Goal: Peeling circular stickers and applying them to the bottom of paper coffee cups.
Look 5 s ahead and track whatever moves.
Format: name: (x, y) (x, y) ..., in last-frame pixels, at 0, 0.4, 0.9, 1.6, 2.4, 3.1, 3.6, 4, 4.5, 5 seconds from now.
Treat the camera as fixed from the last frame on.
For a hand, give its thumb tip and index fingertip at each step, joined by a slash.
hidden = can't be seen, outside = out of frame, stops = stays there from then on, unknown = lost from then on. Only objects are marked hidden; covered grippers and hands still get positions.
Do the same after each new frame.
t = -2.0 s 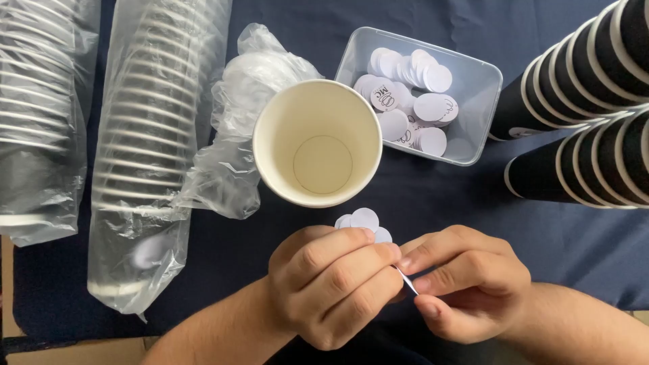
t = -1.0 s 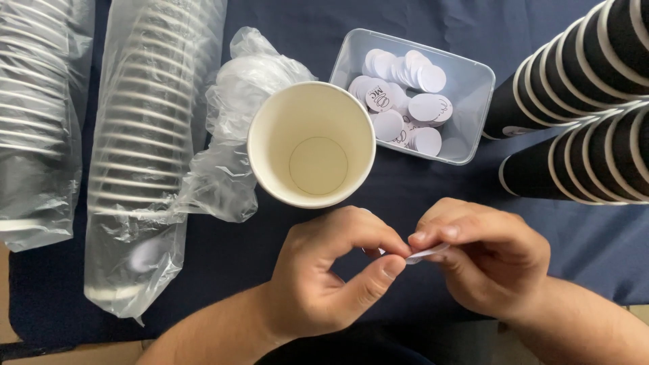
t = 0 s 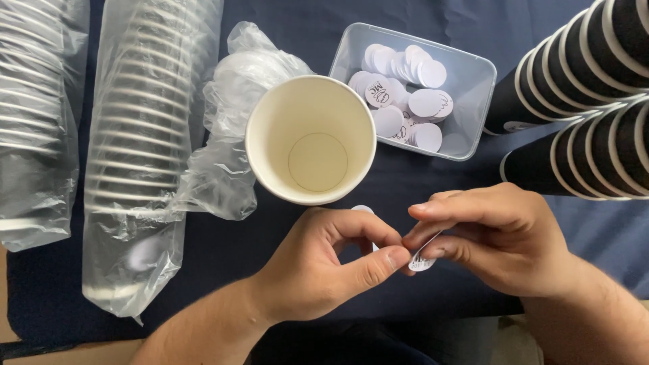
round white logo sticker: (423, 253) (425, 257) (425, 256) (423, 263) (429, 264) (425, 263) (400, 228) (404, 228) (459, 189) (466, 175)
left hand: (405, 258)/(409, 258) (407, 265)/(409, 265) (405, 264)/(402, 262) (409, 266)/(412, 265) (415, 273)/(418, 264) (414, 270)/(413, 280) (397, 240)/(398, 239) (399, 245)/(396, 240) (385, 232)/(384, 230) (379, 280)/(296, 310)
right hand: (428, 253)/(412, 210) (429, 259)/(410, 219) (428, 257)/(411, 222) (426, 265)/(413, 225) (433, 267)/(422, 230) (429, 266)/(413, 226) (419, 246)/(409, 230) (411, 231)/(404, 222) (489, 192)/(485, 154) (497, 185)/(475, 150)

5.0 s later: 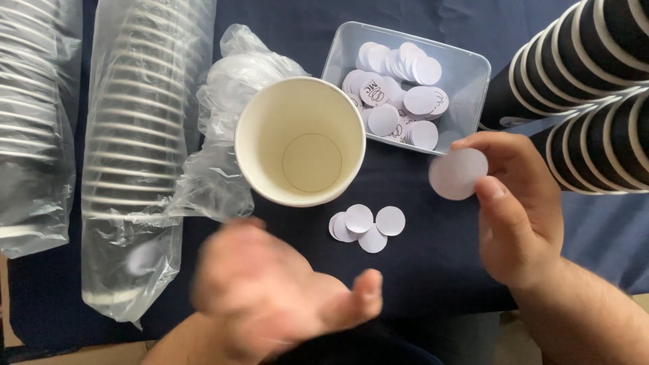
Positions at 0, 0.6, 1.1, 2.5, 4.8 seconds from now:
round white logo sticker: (457, 173) (451, 182) (446, 212) (401, 227) hidden
short stack of black paper cups: (300, 142) (280, 124) (287, 139) (317, 196) (227, 175)
single black paper cup: hidden hidden (338, 190) (387, 189) outside
left hand: (371, 281)/(286, 313) (341, 181)/(312, 134) (283, 190)/(314, 136) (370, 254)/(371, 195) (289, 210)/(204, 149)
right hand: (488, 183)/(467, 148) (477, 187)/(475, 153) (458, 232)/(465, 213) (426, 243)/(402, 253) outside

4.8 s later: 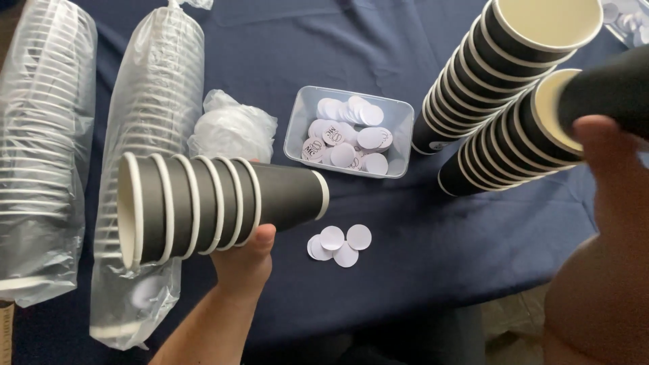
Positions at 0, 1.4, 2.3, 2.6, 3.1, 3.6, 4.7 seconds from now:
short stack of black paper cups: (218, 205) (297, 173) (288, 170) stops
round white logo sticker: hidden hidden (349, 258) (354, 256) (349, 249) (340, 242) (336, 242)
left hand: (269, 229)/(199, 188) (327, 208)/(265, 159) (341, 281)/(334, 256) (339, 272)/(343, 261) (342, 267)/(343, 261) (342, 261)/(340, 259) (341, 261)/(338, 255)
right hand: (588, 120)/(615, 102) (329, 137)/(323, 112) (355, 283)/(354, 255) (360, 272)/(358, 262) (354, 265)/(351, 254) (352, 260)/(347, 250) (348, 261)/(344, 246)

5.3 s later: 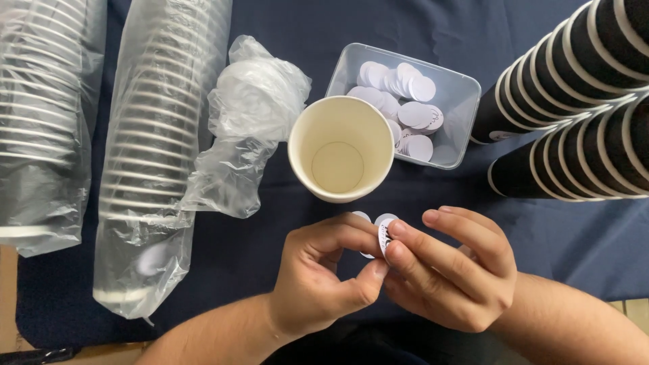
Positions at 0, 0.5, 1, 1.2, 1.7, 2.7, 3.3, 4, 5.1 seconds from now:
round white logo sticker: (385, 236) (386, 236) (385, 238) (386, 241) (415, 262) (405, 268) stops
left hand: (387, 261)/(387, 258) (387, 259)/(389, 253) (389, 261)/(386, 260) (393, 267)/(391, 255) (379, 282)/(394, 278) (377, 284)/(398, 268) (377, 279)/(398, 266) (376, 287)/(399, 269) (383, 275)/(398, 267)
right hand: (390, 273)/(394, 245) (386, 267)/(393, 239) (390, 268)/(393, 244) (402, 258)/(398, 239) (403, 256)/(433, 249) (412, 273)/(415, 261) (409, 271)/(412, 262) (414, 278)/(414, 267) (413, 279)/(413, 265)

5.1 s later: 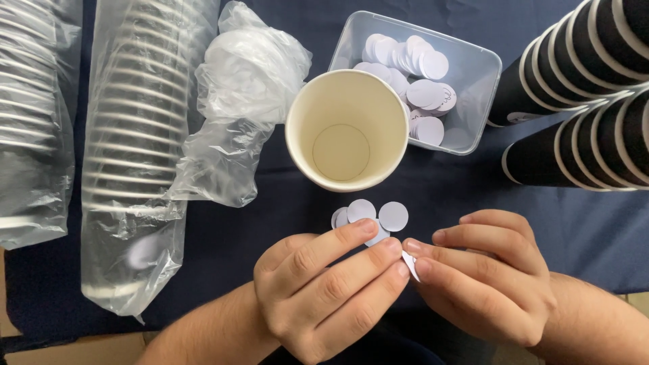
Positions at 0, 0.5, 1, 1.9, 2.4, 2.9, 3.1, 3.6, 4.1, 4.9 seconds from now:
left hand: (392, 277)/(409, 266) (394, 261)/(404, 252) (396, 263)/(399, 258) (395, 268)/(399, 266) (403, 287)/(405, 268) (402, 284)/(404, 277) (402, 286)/(405, 275) (401, 287)/(404, 278) (402, 287)/(402, 279) (398, 280)/(390, 278)
right hand: (423, 276)/(423, 261) (429, 254)/(407, 220) (420, 258)/(395, 217) (425, 268)/(392, 222) (429, 273)/(395, 226) (430, 277)/(390, 234) (428, 276)/(389, 238) (425, 276)/(389, 238) (425, 275)/(387, 236) (418, 271)/(382, 231)

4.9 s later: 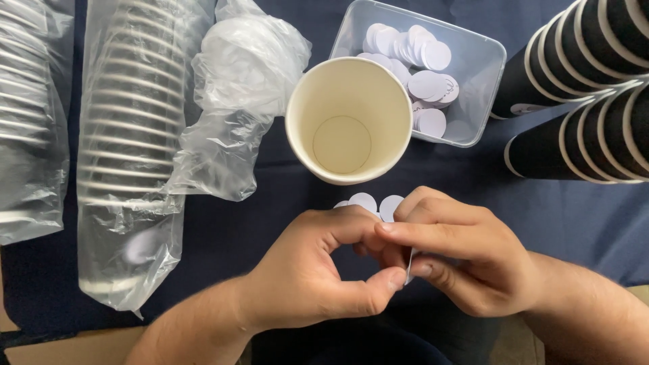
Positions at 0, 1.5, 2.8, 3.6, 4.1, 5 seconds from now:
short stack of black paper cups: (349, 121) (349, 121) (349, 121) (346, 127) (351, 154) (375, 156)
round white logo sticker: (409, 267) (416, 240) (422, 271) (451, 184) (410, 216) (414, 218)
left hand: (400, 277)/(391, 275) (394, 253)/(385, 250) (396, 265)/(410, 263) (352, 184)/(315, 116) (370, 194)/(383, 163) (331, 156)/(397, 156)
right hand: (420, 268)/(384, 228) (402, 300)/(462, 232) (423, 239)/(407, 237) (444, 192)/(455, 189) (421, 230)/(407, 213) (445, 212)/(430, 216)

